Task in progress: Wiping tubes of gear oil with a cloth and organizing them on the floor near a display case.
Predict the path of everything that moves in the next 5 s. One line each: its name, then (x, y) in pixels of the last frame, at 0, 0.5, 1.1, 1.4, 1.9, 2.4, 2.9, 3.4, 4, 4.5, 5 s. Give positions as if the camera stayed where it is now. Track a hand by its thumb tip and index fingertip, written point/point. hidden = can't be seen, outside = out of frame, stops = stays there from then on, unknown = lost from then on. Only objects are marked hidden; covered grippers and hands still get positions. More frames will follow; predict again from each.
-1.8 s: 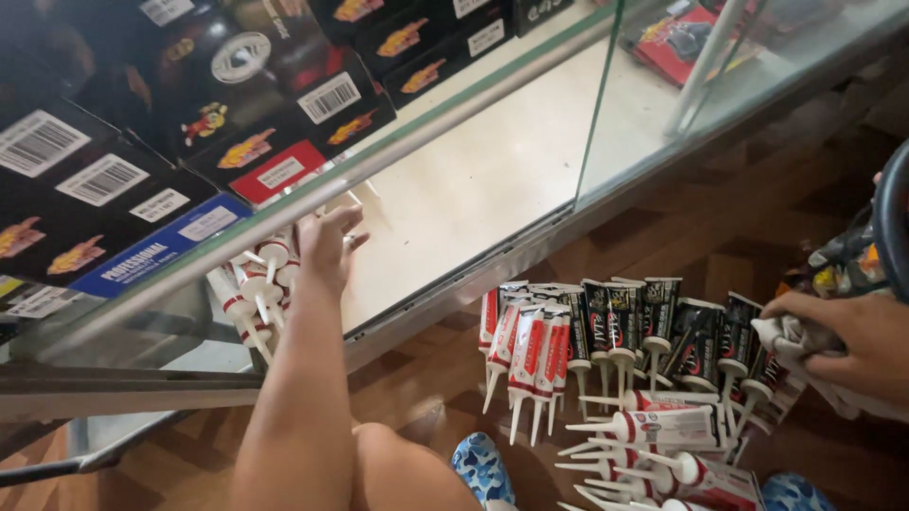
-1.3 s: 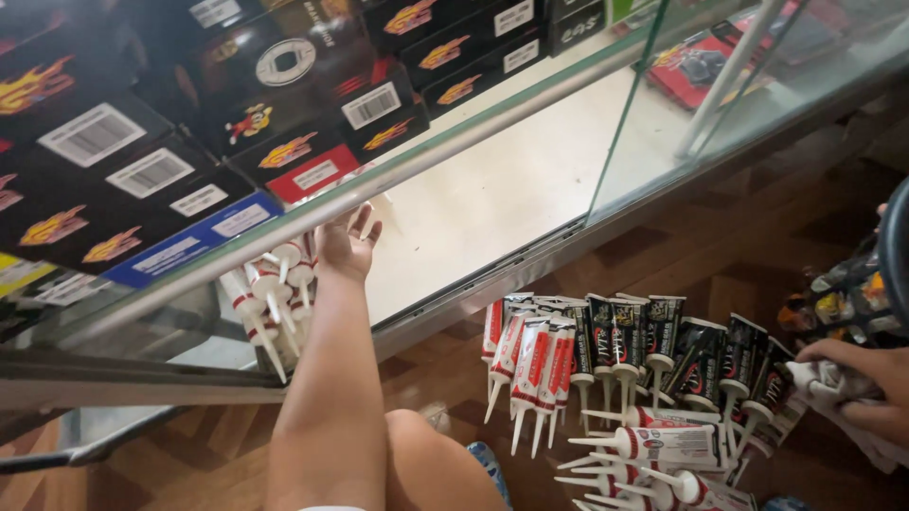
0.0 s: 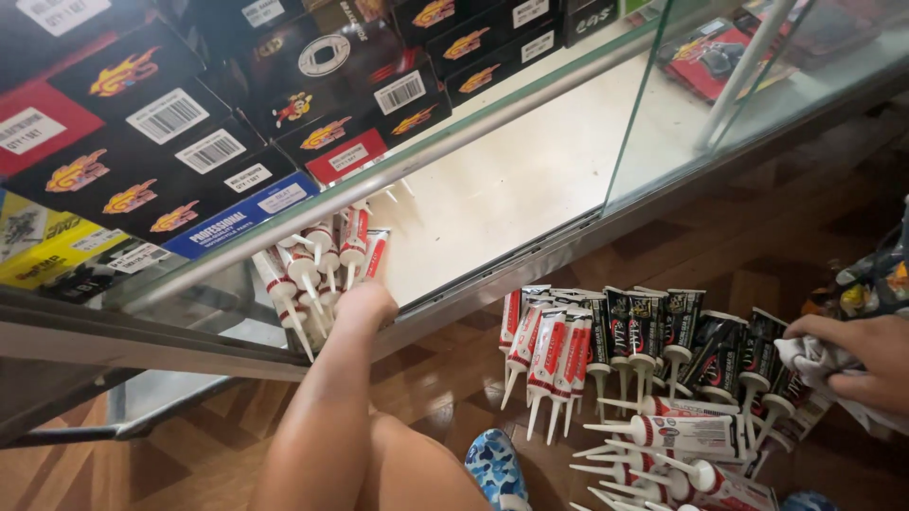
crumpled grey-white cloth: (817, 365) (807, 373) (807, 373) (807, 332) (796, 309) (842, 369) (788, 393) (887, 341) (883, 311) (806, 393) (809, 373)
white and red gear oil tube: (374, 260) (376, 263) (383, 255) (402, 265) (694, 317) (875, 379) (845, 401) (885, 366) (861, 387) (862, 310) (878, 418)
left hand: (380, 312)/(372, 306) (380, 294)/(373, 292) (390, 291)/(376, 279) (397, 275)/(355, 241) (603, 316)/(602, 303) (809, 405)/(770, 398) (807, 438)/(770, 422) (795, 404)/(776, 371) (778, 410)/(812, 360) (717, 301)/(790, 326) (771, 338)/(801, 379)
right hand: (835, 379)/(795, 343) (834, 383)/(787, 351) (829, 393)/(787, 345) (809, 361)/(804, 297) (799, 358)/(788, 291) (847, 410)/(848, 331) (792, 409)/(791, 345) (868, 376)/(864, 319) (901, 357)/(855, 302) (777, 423)/(782, 341) (839, 348)/(812, 292)

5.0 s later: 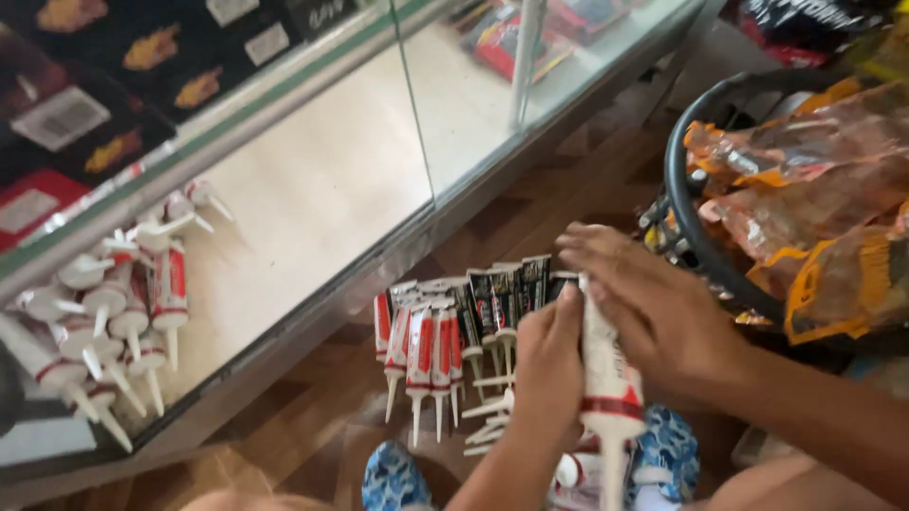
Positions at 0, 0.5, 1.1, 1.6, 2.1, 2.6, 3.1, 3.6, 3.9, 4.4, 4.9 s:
crumpled grey-white cloth: (580, 326) (581, 307) (558, 322) (601, 333) (603, 333) (620, 330) (644, 330) (513, 302) (512, 331) (499, 353) (500, 350)
white and red gear oil tube: (608, 362) (566, 328) (522, 315) (462, 333) (450, 417) (453, 439) (443, 457) stops
left hand: (565, 297)/(595, 327) (536, 282)/(562, 304) (516, 282)/(515, 270) (485, 328)/(437, 294) (466, 433)/(428, 398) (445, 420)/(430, 398) (361, 348)/(332, 343) (370, 369)/(356, 364) (316, 305)/(310, 310) (257, 243)/(232, 224) (266, 234)/(259, 241)
right hand: (598, 297)/(568, 251) (561, 313)/(565, 276) (551, 325)/(560, 317) (577, 348)/(564, 311) (586, 335)/(572, 308) (601, 336)/(590, 307) (616, 336)/(601, 305) (492, 286)/(500, 286) (484, 296)/(487, 300) (496, 316)/(488, 319) (496, 323)/(484, 328)

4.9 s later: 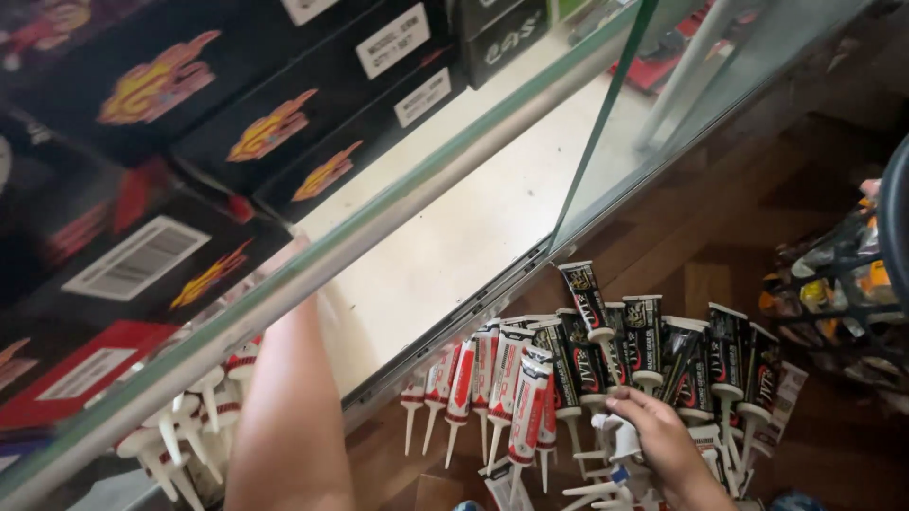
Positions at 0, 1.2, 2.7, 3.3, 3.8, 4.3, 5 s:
crumpled grey-white cloth: (619, 437) outside outside outside outside outside outside
white and red gear oil tube: hidden (661, 496) (593, 476) outside outside (554, 457) outside
white and red gear oil tube: hidden (616, 479) (630, 431) (594, 494) (577, 458) (564, 431) outside
left hand: (351, 251)/(341, 256) outside/(610, 462) (529, 479)/(573, 442) (466, 479)/(547, 458) outside/(557, 471) (507, 470)/(543, 451) outside/(612, 474)
right hand: (617, 402)/(598, 401) outside/(610, 434) outside outside outside outside outside

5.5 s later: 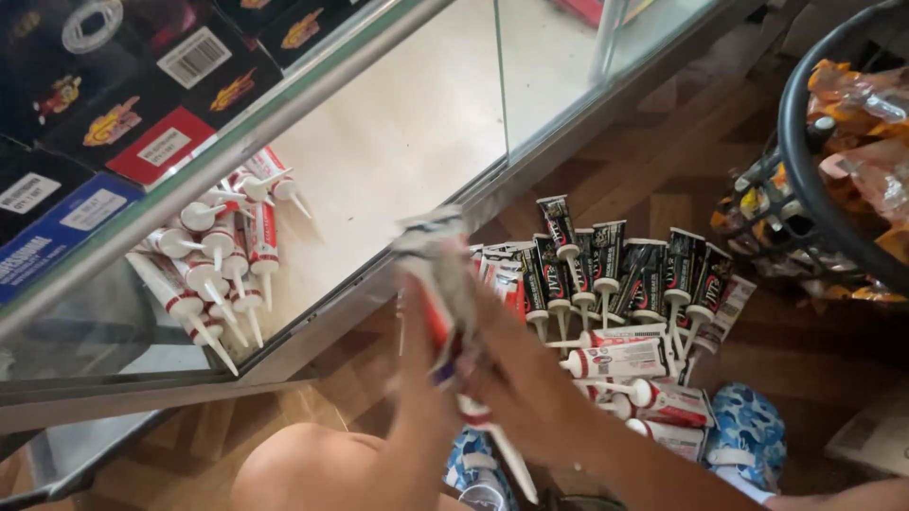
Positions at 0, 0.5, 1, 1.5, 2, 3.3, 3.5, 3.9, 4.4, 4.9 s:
crumpled grey-white cloth: (457, 334) (460, 334) (522, 351) (506, 407) (531, 243) (512, 242) (480, 263) (523, 304) (470, 287) (502, 229)
white and red gear oil tube: (447, 312) (397, 297) (486, 351) (490, 403) (521, 414) stops
white and red gear oil tube: (430, 291) (373, 284) (369, 252) (394, 266) (440, 273) (482, 322) (449, 329) (455, 333) (484, 378) (523, 375)
left hand: (404, 288)/(454, 252) (352, 259)/(398, 240) (441, 278)/(388, 228) (425, 294)/(352, 227) (422, 280)/(416, 238) (487, 313)/(485, 278) (446, 320)/(445, 286) (441, 289)/(475, 299) (457, 314)/(490, 311) (483, 301)/(518, 298)
right hand: (463, 357)/(447, 271) (450, 371)/(436, 313) (507, 389)/(503, 368) (506, 435)/(514, 410) (533, 258)/(527, 250) (513, 294)/(512, 225) (492, 341)/(465, 279) (543, 338)/(559, 292) (473, 357)/(445, 302) (511, 297)/(489, 241)

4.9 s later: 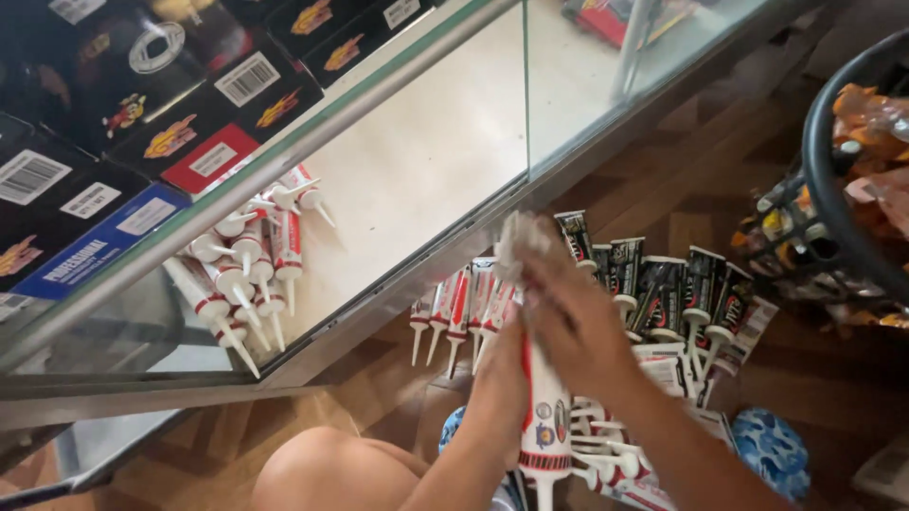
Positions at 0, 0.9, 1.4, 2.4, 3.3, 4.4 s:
crumpled grey-white cloth: (523, 246) (542, 274) (648, 230) (626, 253) (575, 277) (546, 343)
white and red gear oil tube: (544, 390) (485, 342) (511, 397) (517, 435) stops
white and red gear oil tube: hidden (302, 185) (302, 185) (302, 185) (327, 213) (493, 305)
left hand: (502, 315)/(535, 313) (485, 307)/(472, 286) (523, 399)/(489, 361) (359, 229)/(362, 239) (361, 235)/(364, 226) (503, 323)/(521, 292)
right hand: (531, 312)/(510, 256) (559, 285)/(542, 270) (677, 223)/(666, 205) (649, 249)/(640, 228) (594, 270)/(584, 261) (540, 343)/(525, 319)

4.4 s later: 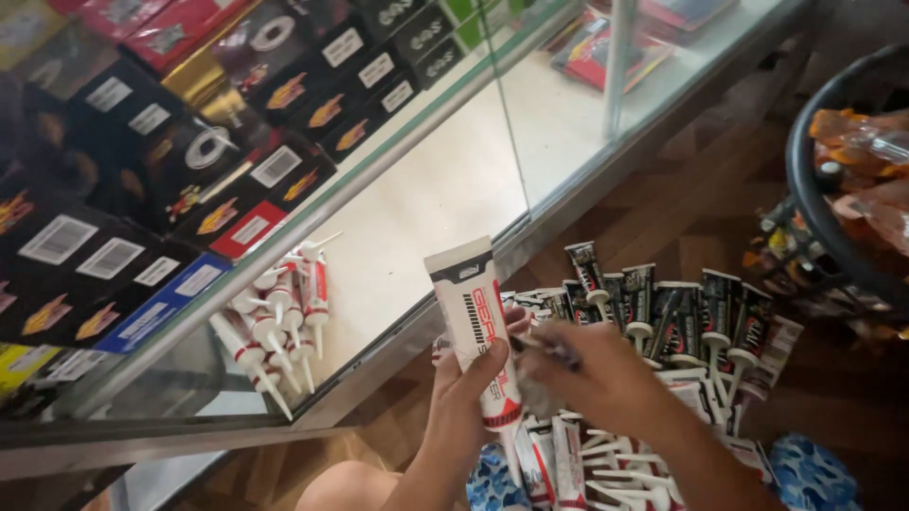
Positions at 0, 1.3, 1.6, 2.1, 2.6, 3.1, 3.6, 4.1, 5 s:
crumpled grey-white cloth: (540, 362) (500, 277) (578, 281) (463, 394) (439, 368) (509, 288) (533, 300) (445, 357) (536, 312)
white and red gear oil tube: (476, 334) (495, 388) (466, 350) (481, 337) (451, 341) (499, 404) (519, 396) (465, 343) (486, 396)
left hand: (496, 347)/(513, 316) (496, 379)/(505, 354) (506, 403)/(486, 323) (507, 384)/(516, 342) (442, 335)/(476, 346) (504, 350)/(526, 385) (520, 357)/(540, 383) (438, 352)/(458, 349) (497, 351)/(517, 338)
right hand: (532, 363)/(520, 341) (513, 326)/(511, 259) (599, 272)/(601, 245) (458, 412)/(442, 367) (457, 427)/(434, 364) (514, 324)/(497, 283) (530, 302)/(515, 279) (451, 426)/(428, 376) (526, 309)/(523, 294)

